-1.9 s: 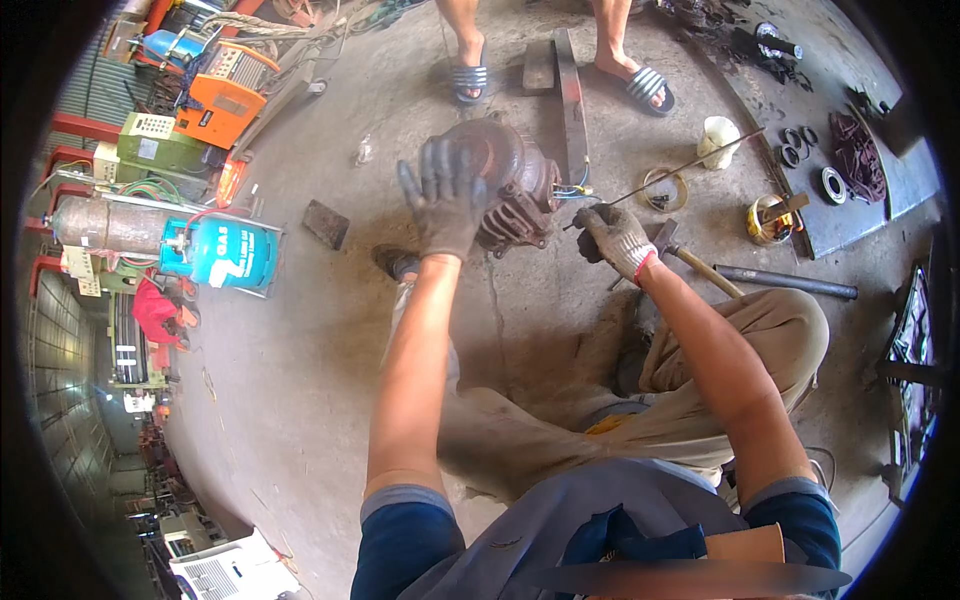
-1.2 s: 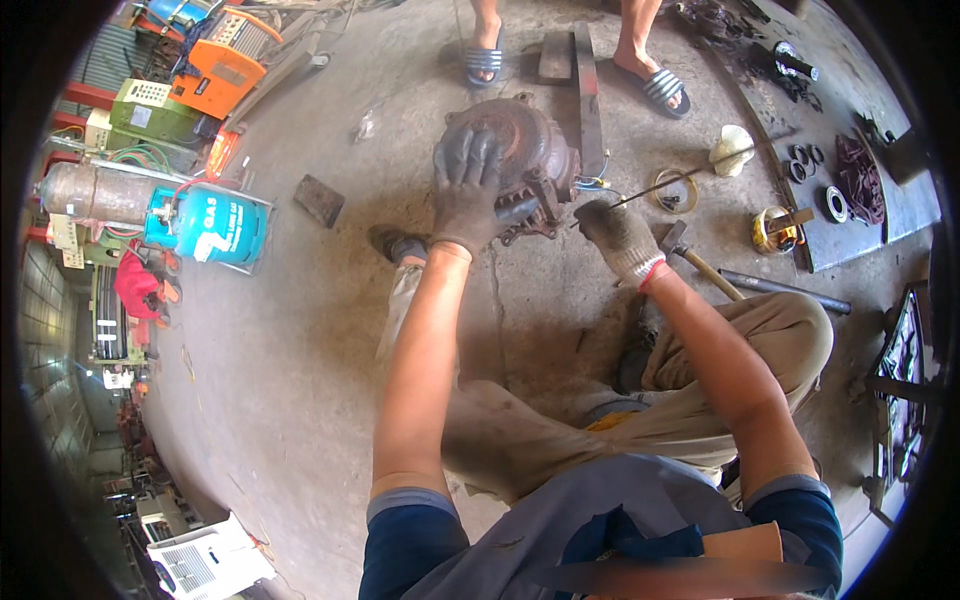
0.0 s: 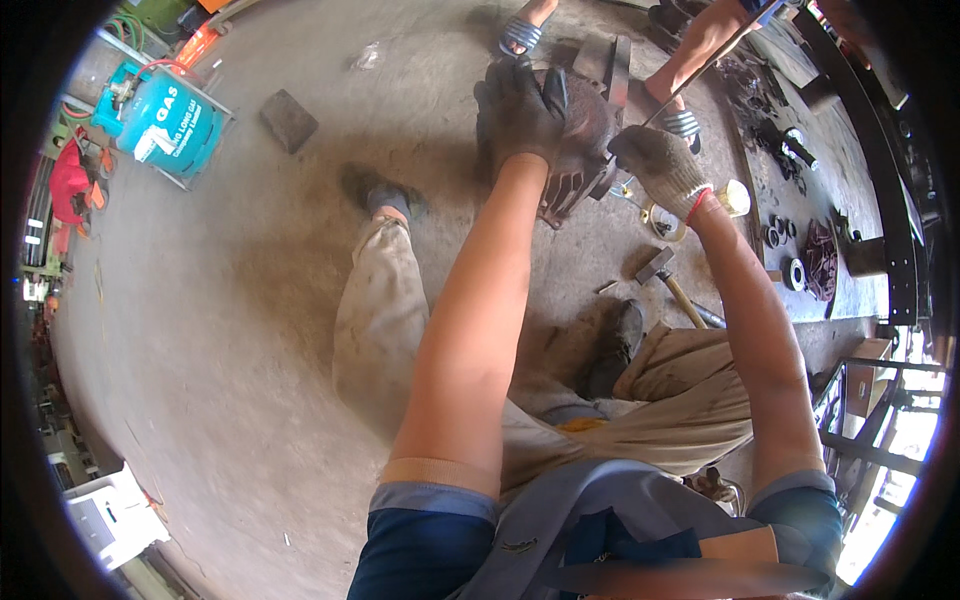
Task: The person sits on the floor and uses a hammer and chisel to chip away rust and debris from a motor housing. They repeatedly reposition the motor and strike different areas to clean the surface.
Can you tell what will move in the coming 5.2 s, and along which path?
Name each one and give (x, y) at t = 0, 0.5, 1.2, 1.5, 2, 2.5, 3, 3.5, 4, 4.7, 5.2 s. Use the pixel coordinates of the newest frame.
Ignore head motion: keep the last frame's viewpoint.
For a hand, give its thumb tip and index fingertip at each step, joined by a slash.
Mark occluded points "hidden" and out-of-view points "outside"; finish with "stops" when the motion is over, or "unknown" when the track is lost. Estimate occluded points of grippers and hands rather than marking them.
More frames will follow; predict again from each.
long thin metal rod: (693, 73) (686, 66) (709, 79) (688, 69) (679, 68) (692, 80) (576, 66) (670, 78) (659, 76) (559, 57) (648, 62)
left hand: (556, 72)/(523, 66) (556, 72)/(527, 64) (558, 73)/(526, 62) (559, 76)/(524, 62) (558, 75)/(529, 64) (559, 77)/(523, 65) (560, 77)/(523, 65) (561, 75)/(529, 64) (553, 79)/(524, 69) (511, 68)/(508, 62) (513, 67)/(510, 62)
right hand: (617, 149)/(613, 145) (610, 146)/(606, 141) (622, 144)/(612, 137) (621, 144)/(610, 139) (620, 144)/(605, 137) (618, 163)/(603, 155) (588, 140)/(598, 139) (608, 149)/(598, 141) (609, 149)/(598, 146) (591, 151)/(594, 149) (598, 143)/(602, 139)

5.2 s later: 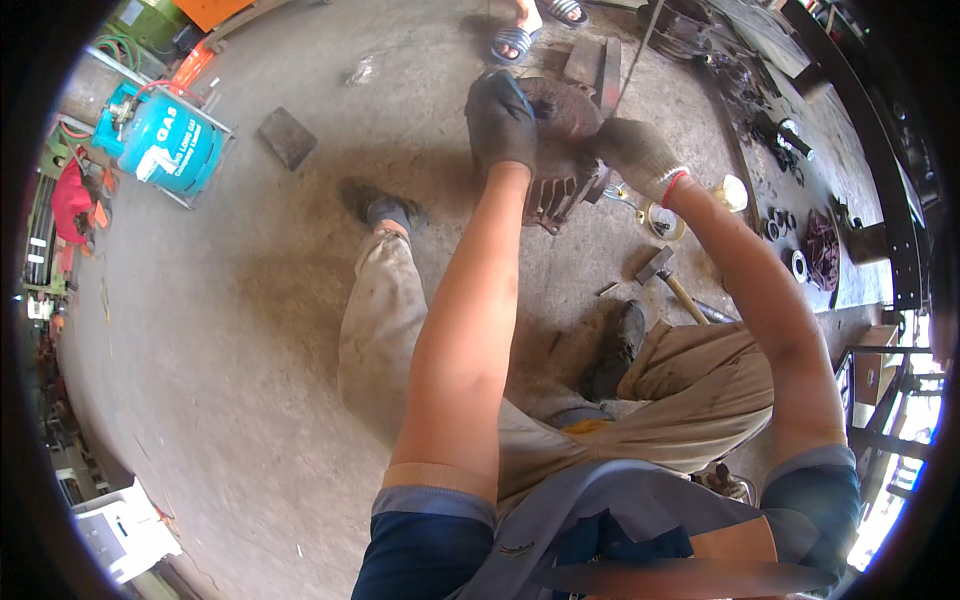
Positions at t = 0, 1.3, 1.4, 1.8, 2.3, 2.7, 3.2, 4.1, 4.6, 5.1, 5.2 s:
long thin metal rod: (634, 63) (595, 64) (612, 75) (724, 155) (730, 164) (727, 147) (696, 114) (639, 64) (706, 96) (740, 163) (727, 162)
left hand: (502, 77)/(499, 72) (510, 77)/(504, 76) (513, 76)/(506, 81) (517, 77)/(509, 84) (518, 77)/(508, 80) (520, 78)/(513, 82) (522, 79)/(509, 80) (527, 77)/(512, 76) stops
right hand: (590, 147)/(594, 143) (587, 160)/(596, 153) (592, 153)/(588, 150) (606, 155)/(605, 170) (622, 178)/(609, 165) (613, 167)/(600, 150) (595, 156)/(585, 156) (592, 153)/(598, 147) (601, 151)/(608, 155) (615, 171)/(601, 163) (618, 170)/(603, 165)

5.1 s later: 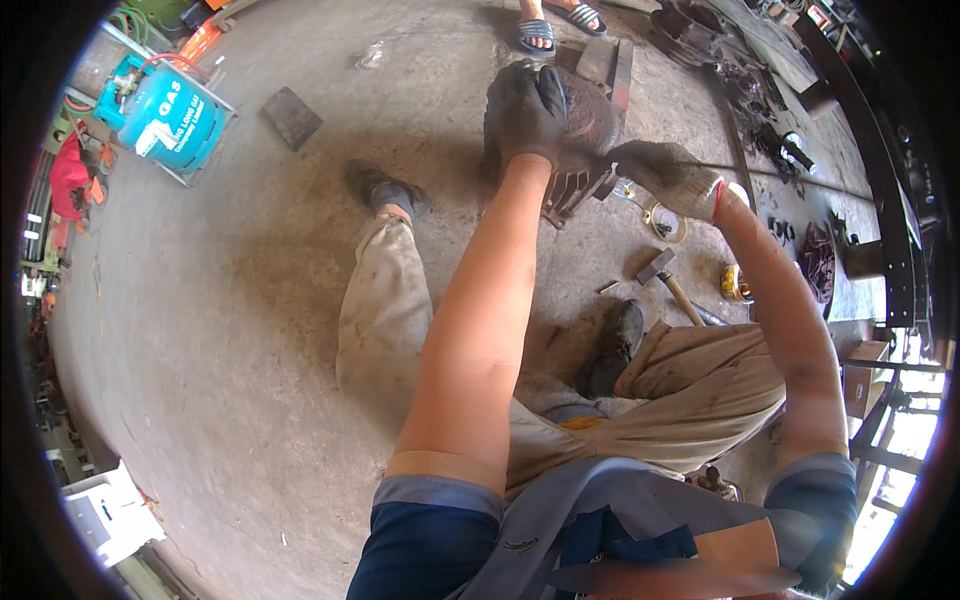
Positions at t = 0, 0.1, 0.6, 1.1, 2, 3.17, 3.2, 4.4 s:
long thin metal rod: (750, 171) (738, 168) (695, 65) hidden hidden (592, 43) (588, 38) hidden
right hand: (627, 169)/(613, 161) (631, 168)/(615, 162) (625, 145)/(620, 147) (634, 159)/(626, 151) (632, 156)/(622, 153) (608, 156)/(611, 157) (604, 156)/(611, 160) (627, 171)/(625, 175)

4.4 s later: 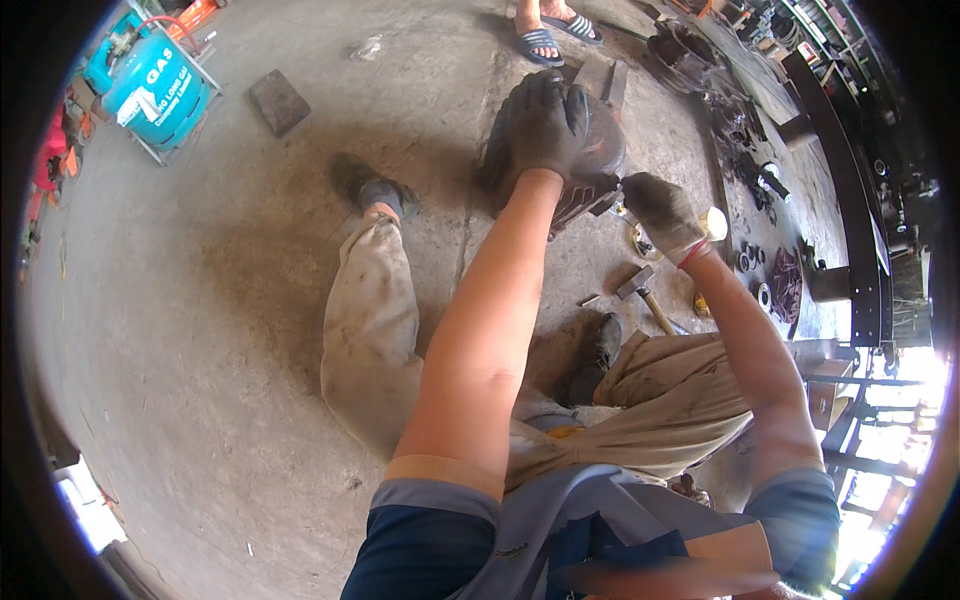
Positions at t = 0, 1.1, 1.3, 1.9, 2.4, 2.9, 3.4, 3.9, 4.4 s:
long thin metal rod: hidden (744, 130) (770, 123) (722, 136) (729, 150) (749, 156) (779, 171) (813, 192) (764, 248)
left hand: (576, 90)/(558, 77) (574, 93)/(558, 80) (572, 95)/(556, 80) (606, 150)/(590, 97) (605, 162)/(594, 99) (601, 159)/(589, 97) (603, 166)/(592, 101) (523, 91)/(525, 75) (559, 298)/(543, 280)
right hand: (626, 190)/(622, 194) (628, 177)/(618, 169) (660, 176)/(649, 174) (723, 208)/(714, 206) (730, 199)/(723, 193) (741, 205)/(733, 200) (730, 206)/(718, 202) (735, 206)/(725, 193) (691, 309)/(696, 306)

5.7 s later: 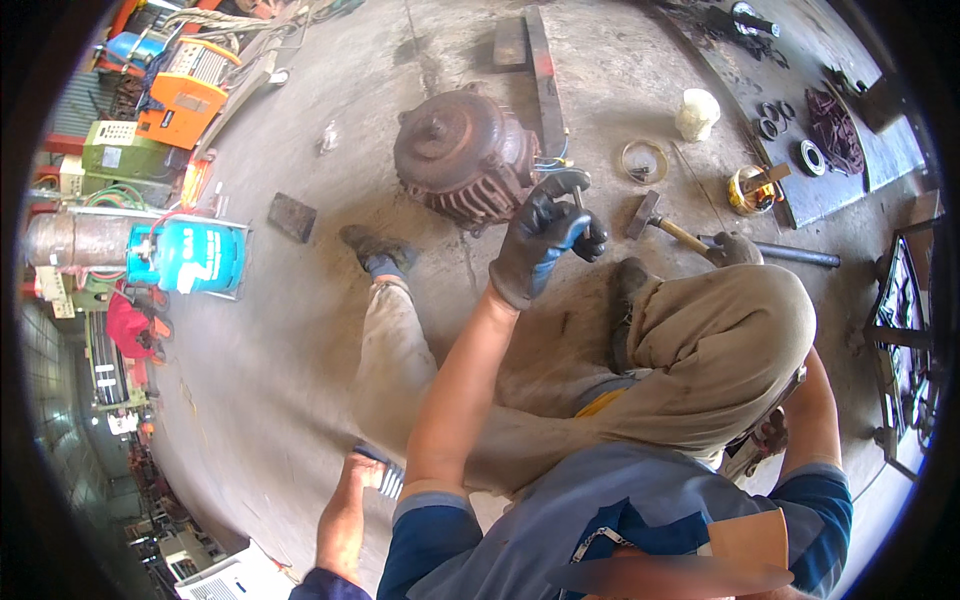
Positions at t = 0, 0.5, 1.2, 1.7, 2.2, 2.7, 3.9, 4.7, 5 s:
wooden-handled hammer: (678, 232) (678, 232) (678, 232) (678, 232) (678, 232) (674, 233) (678, 237) (695, 253) (680, 235)
small steel punch: (579, 206) (543, 195) (511, 241) (525, 230) (472, 147) hidden hidden hidden hidden
left hand: (581, 210)/(585, 182) (516, 166)/(540, 154) (481, 222)/(518, 220) (502, 217)/(526, 203) (471, 140)/(476, 132) (474, 150)/(476, 143) (476, 156)/(479, 146) (485, 155)/(483, 153) (489, 156)/(481, 154)
right hand: (712, 255)/(719, 246) (651, 160)/(638, 145) (518, 257)/(524, 249) (523, 252)/(525, 243) (692, 140)/(700, 149) (693, 264)/(701, 262) (693, 273)/(704, 276) (664, 243)/(670, 231) (671, 238)/(675, 233)

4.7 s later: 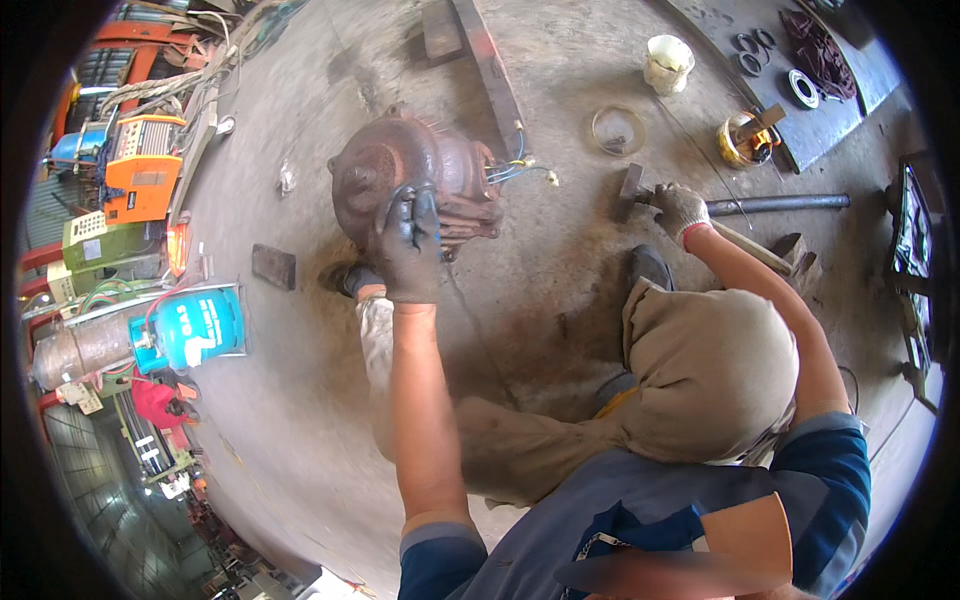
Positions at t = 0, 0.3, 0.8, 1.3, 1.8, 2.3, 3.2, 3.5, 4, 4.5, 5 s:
wooden-handled hammer: (693, 220) (671, 207) (654, 206) (286, 222) (311, 206) (403, 209) (385, 204) (302, 212) (347, 208) (223, 231) (349, 202)
left hand: (425, 193)/(423, 187) (431, 189)/(423, 187) (444, 179)/(433, 178) (450, 171)/(439, 168) (452, 170)/(442, 165) (458, 173)/(441, 163) (451, 162)/(444, 163) stops
right hand: (657, 214)/(662, 199) (664, 209)/(667, 202) (628, 177)/(624, 154) (446, 132)/(451, 77) (418, 141)/(412, 101) (465, 166)/(448, 130) (461, 175)/(433, 121) (419, 158)/(392, 96) (419, 166)/(417, 116) (369, 144)/(359, 88) (433, 161)/(444, 122)

